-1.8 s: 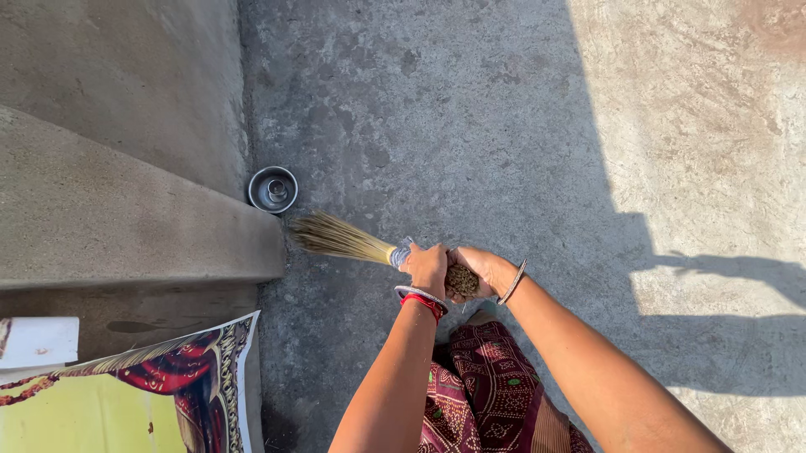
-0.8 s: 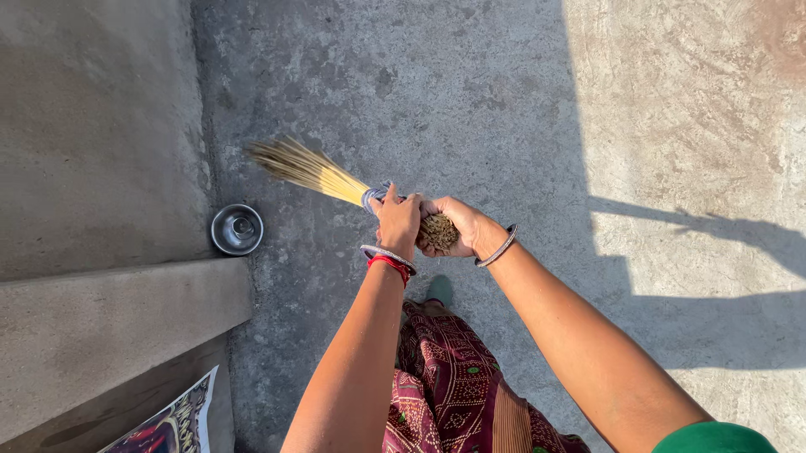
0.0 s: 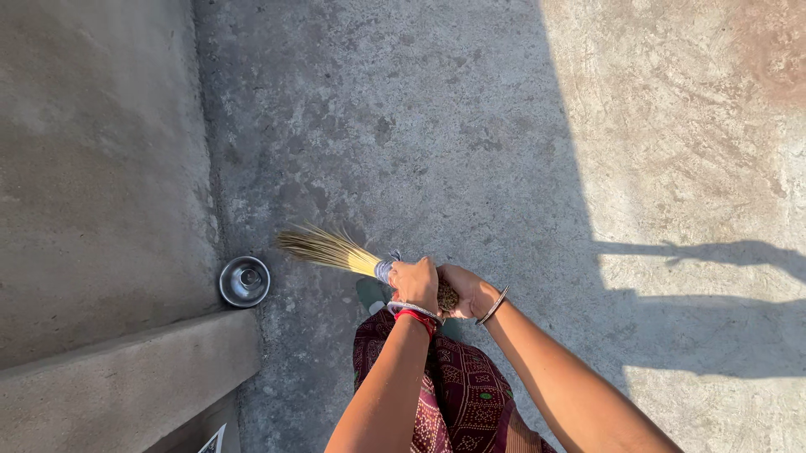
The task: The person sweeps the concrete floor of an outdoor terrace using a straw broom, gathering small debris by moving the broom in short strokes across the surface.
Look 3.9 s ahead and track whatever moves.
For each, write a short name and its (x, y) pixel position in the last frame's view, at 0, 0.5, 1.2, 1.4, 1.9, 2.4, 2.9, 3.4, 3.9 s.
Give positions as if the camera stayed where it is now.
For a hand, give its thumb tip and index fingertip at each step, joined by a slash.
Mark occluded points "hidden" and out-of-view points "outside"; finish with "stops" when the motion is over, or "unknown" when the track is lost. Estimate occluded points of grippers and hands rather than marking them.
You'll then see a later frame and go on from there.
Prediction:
straw broom with cloth binding: (371, 266) (514, 183) (431, 145) (493, 148) (345, 205) (469, 151) (346, 188) (471, 153) (377, 145)
left hand: (424, 264)/(401, 268) (494, 214)/(494, 209) (453, 170)/(456, 172) (469, 183)/(474, 182) (409, 197)/(395, 198) (435, 185)/(436, 179) (410, 182)/(396, 182) (459, 174)/(459, 183) (434, 150)/(404, 159)
right hand: (431, 271)/(423, 284) (497, 219)/(497, 225) (459, 181)/(455, 189) (482, 183)/(482, 185) (407, 213)/(399, 224) (451, 184)/(452, 189) (407, 190)/(400, 204) (455, 174)/(451, 183) (432, 162)/(416, 172)

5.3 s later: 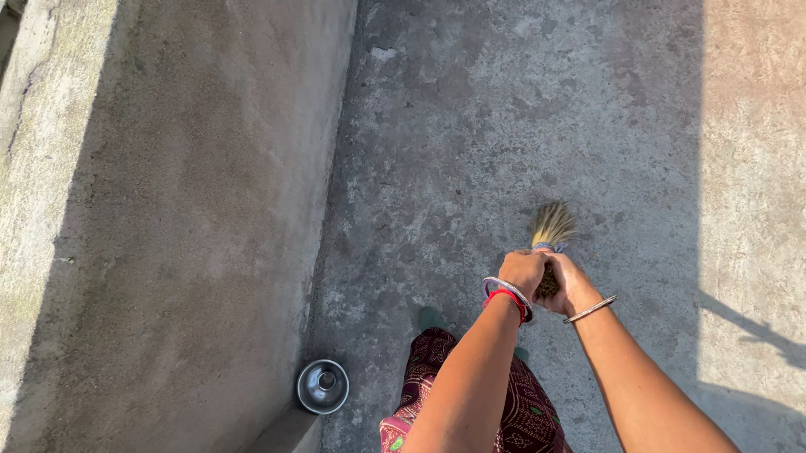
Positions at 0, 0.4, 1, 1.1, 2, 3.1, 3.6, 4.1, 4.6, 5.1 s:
straw broom with cloth binding: (545, 244) (430, 211) (449, 246) (412, 243) (452, 229) (474, 209) (586, 186) (448, 200) (577, 195) (462, 213)
left hand: (538, 253)/(534, 257) (490, 229)/(469, 223) (473, 259)/(472, 258) (458, 251)/(459, 254) (491, 243)/(476, 247) (509, 219)/(510, 225) (585, 214)/(585, 210) (499, 222)/(460, 225) (567, 212)/(568, 220) (508, 232)/(476, 248)
right hand: (534, 251)/(528, 257) (491, 239)/(479, 247) (471, 260)/(464, 271) (464, 259)/(455, 269) (489, 254)/(478, 262) (512, 229)/(496, 237) (589, 212)/(581, 218) (508, 226)/(499, 233) (575, 209)/(568, 215) (524, 238)/(524, 245)

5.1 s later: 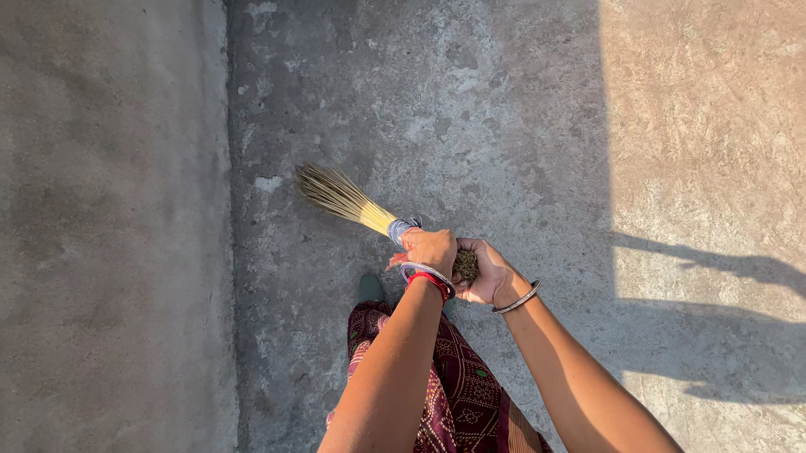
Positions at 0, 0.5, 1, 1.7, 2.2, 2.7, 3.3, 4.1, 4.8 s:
straw broom with cloth binding: (388, 224) (528, 178) (419, 213) (478, 204) (440, 185) (456, 217) (515, 162) (518, 126) (451, 123)
left hand: (441, 234)/(414, 254) (528, 234)/(525, 238) (466, 228)/(427, 231) (467, 222)/(467, 231) (463, 210)/(459, 214) (458, 230)/(454, 233) (517, 190)/(520, 195) (514, 147)/(516, 141) (477, 149)/(472, 158)
right hand: (453, 244)/(453, 253) (532, 244)/(519, 246) (470, 249)/(465, 254) (468, 230)/(467, 237) (472, 219)/(466, 226) (459, 241)/(455, 249) (521, 196)/(511, 202) (530, 149)/(514, 151) (475, 161)/(468, 163)

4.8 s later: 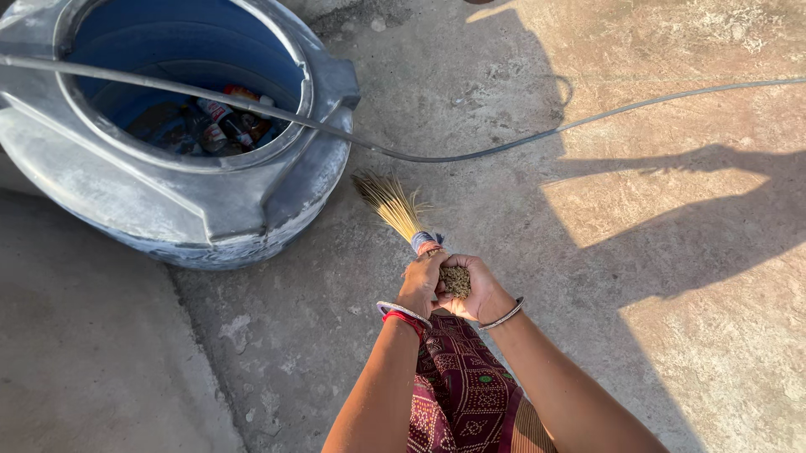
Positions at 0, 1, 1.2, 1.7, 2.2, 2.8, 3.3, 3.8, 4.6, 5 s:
straw broom with cloth binding: (417, 235) (537, 244) (578, 282) (527, 268) (588, 316) (561, 264) (567, 285) (637, 261) (643, 217) (634, 195)
left hand: (445, 252)/(445, 259) (553, 281)/(552, 282) (547, 305)/(548, 306) (546, 312)/(532, 303) (561, 334)/(557, 339) (569, 297)/(563, 301) (556, 295)/(548, 299) (606, 284)/(597, 298) (625, 267)/(621, 285) (592, 218)/(586, 229)
right hand: (446, 263)/(440, 266) (553, 292)/(542, 282) (549, 318)/(542, 315) (539, 321)/(531, 321) (564, 330)/(556, 329) (559, 303)/(548, 300) (546, 296)/(540, 298) (611, 294)/(602, 294) (633, 288)/(624, 287) (601, 221)/(594, 226)

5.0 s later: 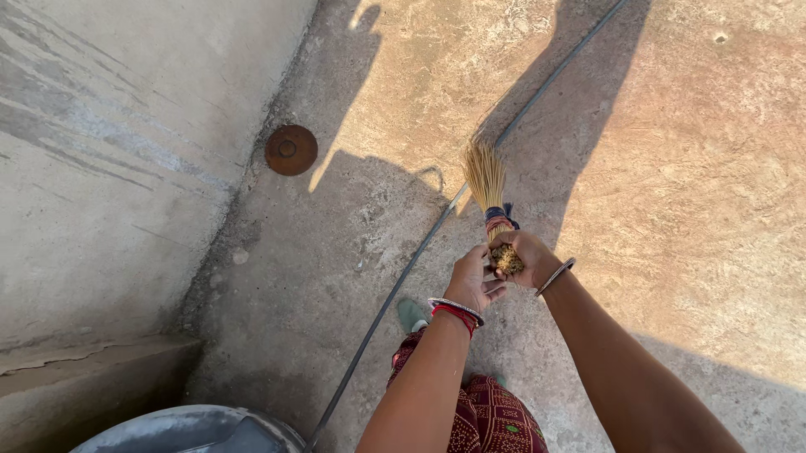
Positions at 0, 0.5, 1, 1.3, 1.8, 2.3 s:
straw broom with cloth binding: (494, 208) (376, 205) (365, 223) (328, 221) (400, 171) (391, 148)
left hand: (485, 246)/(491, 254) (413, 221)/(420, 229) (376, 228)/(385, 236) (382, 210)/(390, 220) (396, 207)/(403, 213) (423, 160)/(431, 167)
right hand: (493, 242)/(493, 249) (411, 219)/(408, 225) (385, 240)/(387, 250) (375, 213)/(377, 222) (407, 201)/(408, 207) (423, 160)/(420, 167)

